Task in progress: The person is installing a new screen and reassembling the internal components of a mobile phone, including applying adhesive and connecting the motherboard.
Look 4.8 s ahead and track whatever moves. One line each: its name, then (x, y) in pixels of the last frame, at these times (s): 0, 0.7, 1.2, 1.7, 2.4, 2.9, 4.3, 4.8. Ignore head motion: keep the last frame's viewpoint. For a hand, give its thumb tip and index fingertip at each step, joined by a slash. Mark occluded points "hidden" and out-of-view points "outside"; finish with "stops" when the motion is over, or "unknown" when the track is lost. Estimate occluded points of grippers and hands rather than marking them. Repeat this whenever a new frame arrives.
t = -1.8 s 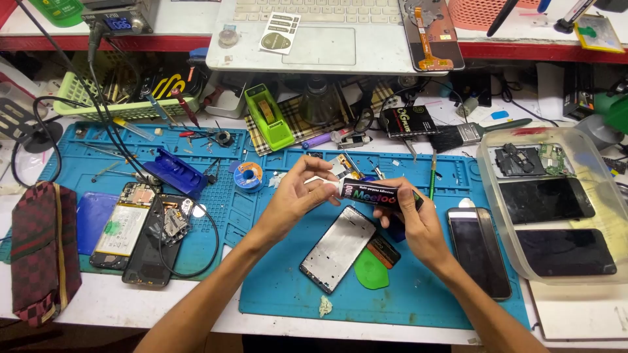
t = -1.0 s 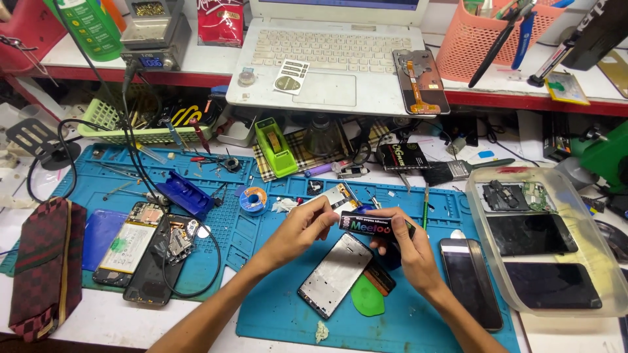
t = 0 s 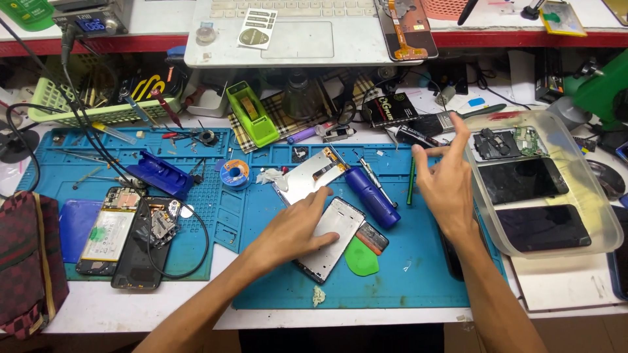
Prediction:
silver phone mid-frame: (331, 238) (337, 213) (326, 190) (332, 180) (267, 134) (275, 141) (256, 136) (249, 139)
replacement screen with flex cable: (311, 176) (311, 176) (311, 176) (311, 176) (311, 176) (311, 176) (298, 203) (322, 197)
dark blue cylindrical bottle: (372, 198) (372, 198) (372, 198) (372, 198) (373, 189) (400, 171) hidden (400, 180)
left hand: (335, 235)/(332, 194) (325, 241)/(355, 183) (327, 215)/(355, 181) (346, 222)/(345, 169) (283, 152)/(278, 124) (290, 155)/(289, 132) (267, 149)/(270, 122) (261, 149)/(264, 133)
right hand: (420, 149)/(454, 115) (341, 246)/(338, 178) (351, 215)/(348, 164) (347, 225)/(356, 156) (366, 193)/(369, 162) (394, 171)/(402, 151) (322, 137)/(329, 151) (337, 188)/(338, 160)

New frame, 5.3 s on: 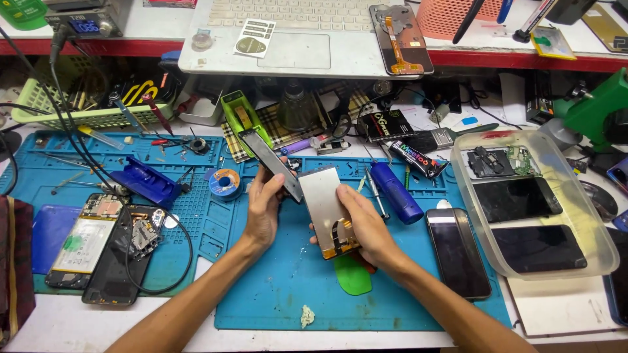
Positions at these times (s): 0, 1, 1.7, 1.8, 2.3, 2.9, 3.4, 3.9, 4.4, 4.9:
replacement screen with flex cable: (329, 213) (343, 229) (334, 223) (330, 222) (327, 220) (337, 185) (350, 171) (312, 180) (310, 184) (302, 187)
left hand: (282, 177)/(283, 155) (283, 180)/(289, 159) (277, 176)/(290, 160) (275, 175)/(289, 158) (274, 172)/(288, 157) (273, 171)/(289, 156) (289, 183)/(297, 147) (283, 179)/(291, 143) (286, 179)/(289, 149) (290, 183)/(292, 151)
right hand: (331, 187)/(321, 190) (326, 189)/(331, 216) (333, 190)/(323, 197) (310, 213)/(318, 203) (317, 205)/(318, 205) (368, 172)/(338, 171) (358, 184)/(365, 148) (333, 203)/(344, 155) (329, 207)/(341, 156) (327, 210)/(339, 158)

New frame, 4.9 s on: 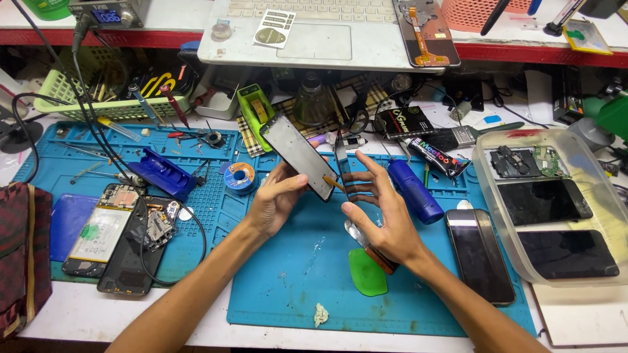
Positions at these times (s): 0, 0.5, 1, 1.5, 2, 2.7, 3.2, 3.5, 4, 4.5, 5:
silver phone mid-frame: (299, 157) (326, 173) (327, 174) (327, 176) (326, 172) (310, 171) (325, 178) (343, 211) (337, 218) (344, 219) (339, 216)
replacement screen with flex cable: (343, 169) (344, 169) (356, 167) (347, 171) (331, 172) (313, 168) hidden hidden hidden hidden hidden
left hand: (308, 177)/(309, 145) (341, 210)/(336, 153) (346, 213)/(334, 151) (346, 210)/(336, 151) (343, 204)/(339, 164) (320, 172)/(304, 173) (323, 175)/(323, 165) (350, 207)/(353, 194) (342, 194)/(347, 196) (351, 204)/(355, 183) (345, 200)/(346, 179)
right hand: (346, 206)/(359, 152) (347, 202)/(361, 152) (354, 195)/(364, 149) (346, 202)/(355, 152) (336, 209)/(338, 164) (343, 204)/(333, 191) (350, 198)/(344, 183) (350, 188)/(343, 191) (344, 193)/(341, 204) (353, 187)/(350, 190) (351, 193)/(357, 169)

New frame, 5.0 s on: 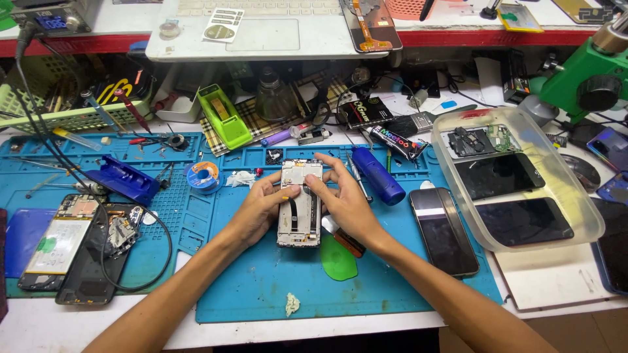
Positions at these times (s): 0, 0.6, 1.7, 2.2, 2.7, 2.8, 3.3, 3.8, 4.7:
silver phone mid-frame: (300, 203) (302, 207) (499, 130) (505, 126) (515, 107) (499, 108) (309, 152) (274, 213) (261, 163)
black phone housing with motherboard: (480, 140) (480, 140) hidden hidden (585, 127) (572, 126) (358, 165) (296, 205) (266, 186)
left hand: (304, 186)/(307, 168) (308, 194)/(308, 171) (503, 111)/(473, 118) (524, 107)/(479, 115) (543, 78)/(488, 91) (525, 78)/(474, 92) (308, 131)/(290, 138) (268, 195)/(262, 193) (260, 154)/(258, 136)
right hand: (307, 178)/(315, 156) (303, 188)/(310, 154) (537, 95)/(521, 123) (559, 88)/(530, 122) (605, 53)/(558, 96) (588, 48)/(544, 91) (358, 82)/(360, 112) (299, 130)/(318, 141) (344, 174)/(330, 164)

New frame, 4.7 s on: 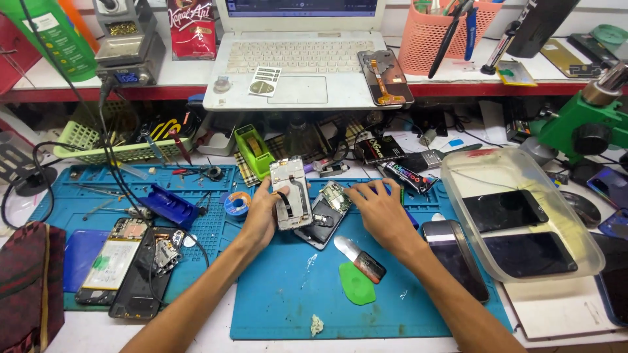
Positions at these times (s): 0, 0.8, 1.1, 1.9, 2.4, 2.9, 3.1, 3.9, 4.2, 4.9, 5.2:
silver phone mid-frame: (291, 194) (291, 200) (294, 206) (296, 202) (296, 202) (299, 204) (298, 205) (304, 192) (298, 190) (300, 196) (302, 198)
small green circuit board: hidden (356, 183) (354, 189) (334, 198) (332, 199) (334, 211) (335, 212) (320, 222) (317, 219) (317, 225) (316, 227)
left hand: (292, 187)/(289, 171) (291, 197)/(282, 178) (289, 205)/(288, 193) (294, 202)/(291, 188) (291, 202)/(290, 189) (294, 203)/(293, 192) (295, 203)/(294, 191) (314, 222)/(300, 181) (313, 218)/(304, 188) (312, 219)/(306, 189) (311, 220)/(308, 194)
right hand: (362, 205)/(350, 196) (361, 192)/(358, 188) (350, 198)/(353, 191) (332, 211)/(341, 198) (334, 207)/(339, 197) (335, 209)/(332, 206) (337, 209)/(332, 208) (321, 224)/(326, 227) (319, 230)/(325, 208) (325, 229)/(314, 219) (325, 229)/(315, 221)

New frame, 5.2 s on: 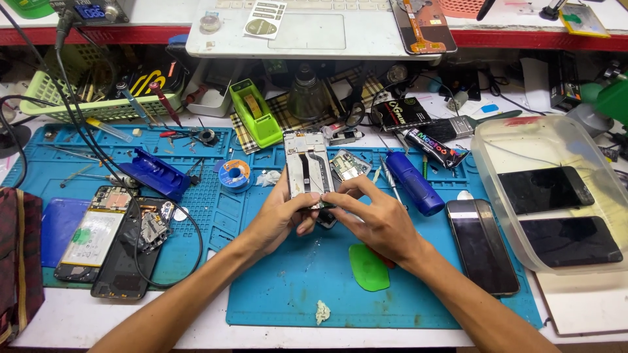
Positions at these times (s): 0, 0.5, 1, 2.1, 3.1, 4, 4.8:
left hand: (320, 197)/(317, 165) (319, 198)/(316, 172) (320, 200)/(316, 172) (326, 209)/(322, 168) (323, 199)/(315, 164) stops
right hand: (336, 207)/(325, 199) (336, 205)/(323, 200) (337, 207)/(325, 202) (344, 196)/(337, 186) (342, 191)/(345, 195) (352, 184)/(363, 191) (337, 210)/(330, 206)

